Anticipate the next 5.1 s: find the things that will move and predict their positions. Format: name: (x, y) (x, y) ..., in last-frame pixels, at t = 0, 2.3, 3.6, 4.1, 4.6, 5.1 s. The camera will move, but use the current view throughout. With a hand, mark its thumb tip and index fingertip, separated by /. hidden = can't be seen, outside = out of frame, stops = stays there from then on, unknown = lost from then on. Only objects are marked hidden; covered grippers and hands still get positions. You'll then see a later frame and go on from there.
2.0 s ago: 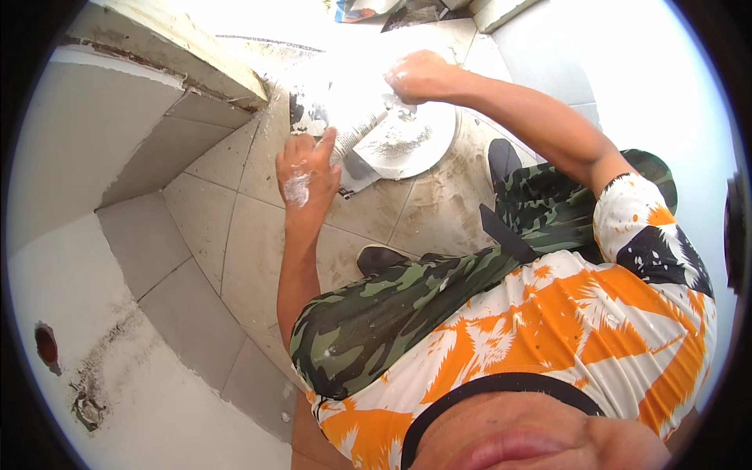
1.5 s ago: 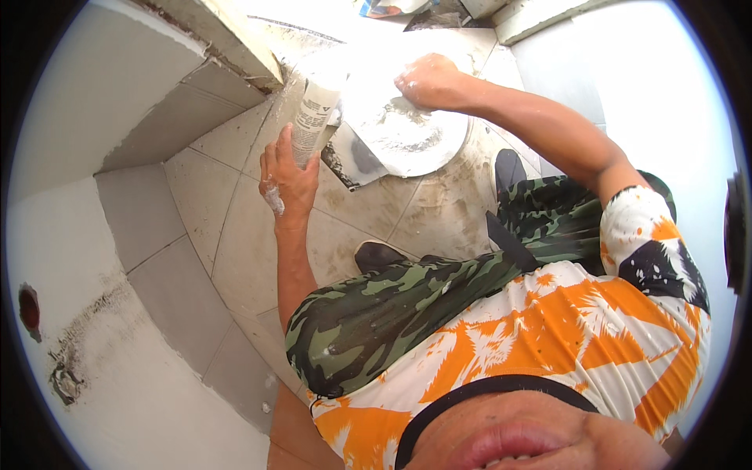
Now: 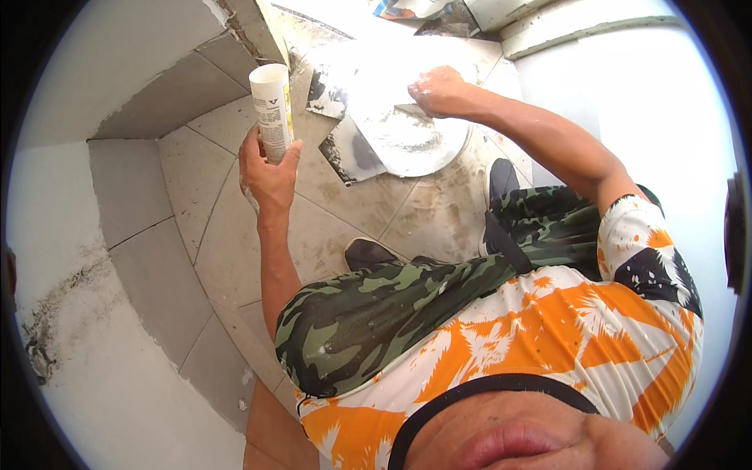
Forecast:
white plastic tube with yellow label: (274, 112) (275, 153) (301, 203) (281, 296) (275, 284) (283, 280)
metal faucet handle: hidden hidden (240, 334) (245, 345) (241, 353) (248, 357)
left hand: (298, 147)/(260, 127) (327, 163)/(305, 138) (295, 321)/(288, 323) (245, 335)/(244, 333) (243, 339)/(241, 340) (256, 306)/(257, 303)
right hand: (421, 100)/(422, 95) (282, 159)/(254, 125) (316, 203)/(291, 207) (285, 288)/(277, 300) (279, 300)/(271, 304) (284, 300)/(274, 303)

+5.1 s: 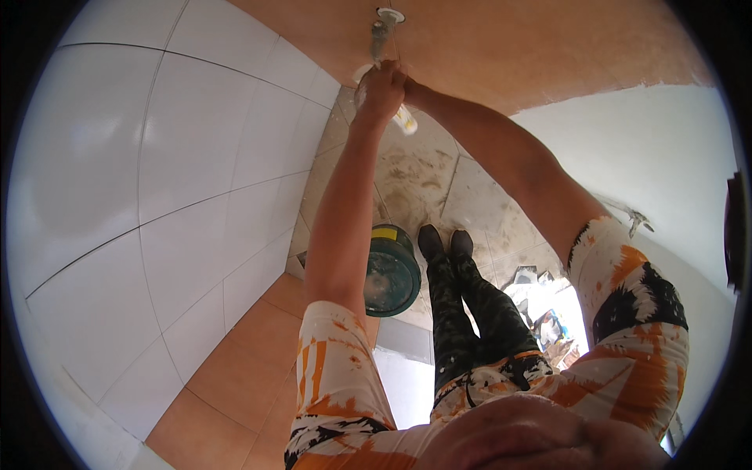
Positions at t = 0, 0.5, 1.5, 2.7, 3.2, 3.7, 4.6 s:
white plastic tube with yellow label: (397, 113) (412, 92) (386, 137) (382, 112) (388, 80) (388, 67) (357, 83)
left hand: (403, 68)/(397, 67) (381, 75)/(376, 77) (377, 96)/(374, 89) (380, 95)/(376, 92) (350, 84)/(360, 86) (364, 71)/(372, 69) (412, 74)/(404, 62)
right hand: (365, 98)/(362, 79) (406, 109)/(408, 80) (401, 144)/(372, 127) (406, 120)/(365, 92) (380, 95)/(380, 57) (371, 78)/(395, 54) (364, 88)/(372, 69)

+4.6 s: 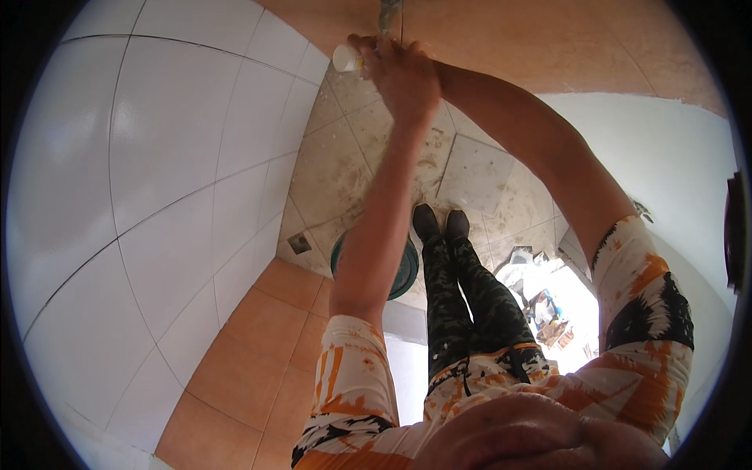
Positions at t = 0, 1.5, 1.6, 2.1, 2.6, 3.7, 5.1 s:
white plastic tube with yellow label: (351, 60) (369, 58) (357, 61) (355, 74) (353, 76) (371, 60) (354, 80)
left hand: (415, 51)/(405, 38) (388, 63)/(366, 44) (381, 65)/(355, 48) (377, 76)/(342, 62) (376, 78)/(338, 63) (384, 80)/(359, 58) (371, 96)/(345, 75)
right hand: (359, 66)/(368, 45) (377, 41)/(369, 37) (384, 39)/(377, 40) (362, 28)/(362, 31) (363, 41)/(366, 42) (375, 42)/(376, 45) (355, 48)/(360, 54)

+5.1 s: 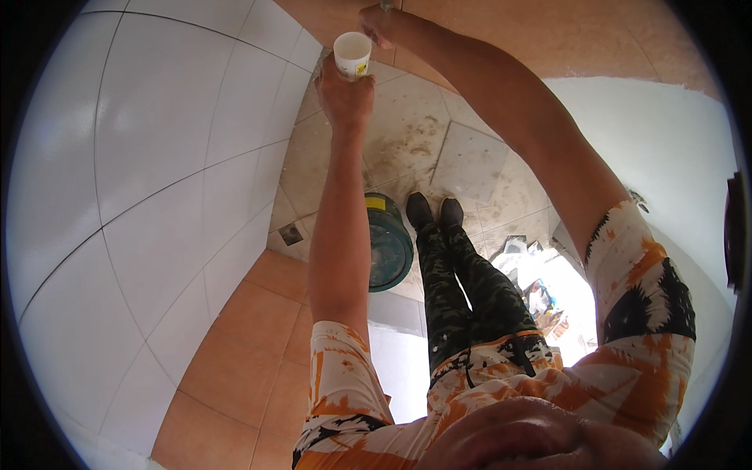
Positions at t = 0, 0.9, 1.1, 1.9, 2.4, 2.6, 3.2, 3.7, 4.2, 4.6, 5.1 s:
white plastic tube with yellow label: (354, 60) (369, 25) (383, 33) (381, 33) (381, 27) (380, 27) (381, 30) (379, 31) (378, 29) stops
left hand: (371, 77)/(345, 54) (394, 40)/(362, 22) (397, 49)/(369, 30) (395, 51)/(369, 32) (394, 48)/(369, 27) (393, 46)/(367, 26) (401, 43)/(371, 25) (396, 40)/(372, 26) (395, 41)/(367, 26) (396, 44)/(362, 26) (391, 44)/(356, 25)
right hand: (354, 31)/(359, 37) (377, 22)/(366, 16) (375, 48)/(371, 29) (450, 28)/(441, 21) outside outside outside outside outside outside outside

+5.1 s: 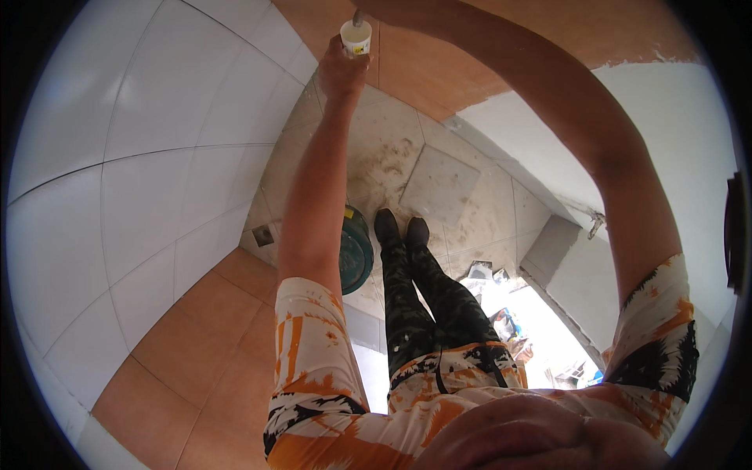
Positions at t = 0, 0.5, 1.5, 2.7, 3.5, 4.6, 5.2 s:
right hand: outside outside outside (383, 1)/(388, 2) (383, 4)/(383, 2) (376, 13)/(384, 5) (376, 11)/(382, 3)

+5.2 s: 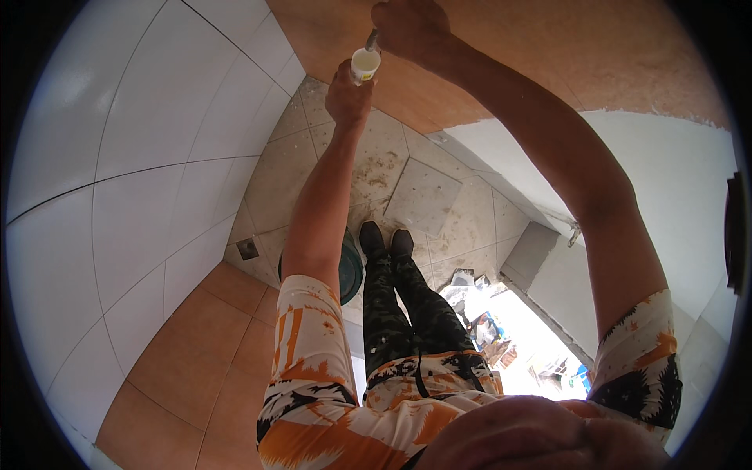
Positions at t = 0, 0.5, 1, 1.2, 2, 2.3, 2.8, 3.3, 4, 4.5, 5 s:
white plastic tube with yellow label: (364, 69) (368, 63) (377, 52) (381, 47) (362, 65) (361, 66) (361, 66) (373, 59) (367, 66) stops
left hand: (375, 80)/(353, 61) (374, 72)/(353, 56) (384, 56)/(364, 47) (386, 65)/(363, 49) (376, 80)/(351, 61) (376, 84)/(350, 66) (375, 82)/(349, 65) (383, 75)/(358, 55) (381, 79)/(357, 62) (380, 78)/(355, 61) (375, 78)/(351, 60)
right hand: (384, 36)/(389, 27) (380, 42)/(384, 34) (403, 21)/(406, 12) (393, 29)/(397, 19) (387, 31)/(391, 21) (386, 31)/(390, 18) (383, 31)/(391, 19) (389, 21)/(392, 21) (381, 23)/(384, 20) (386, 23)/(389, 20) (389, 22)/(395, 23)

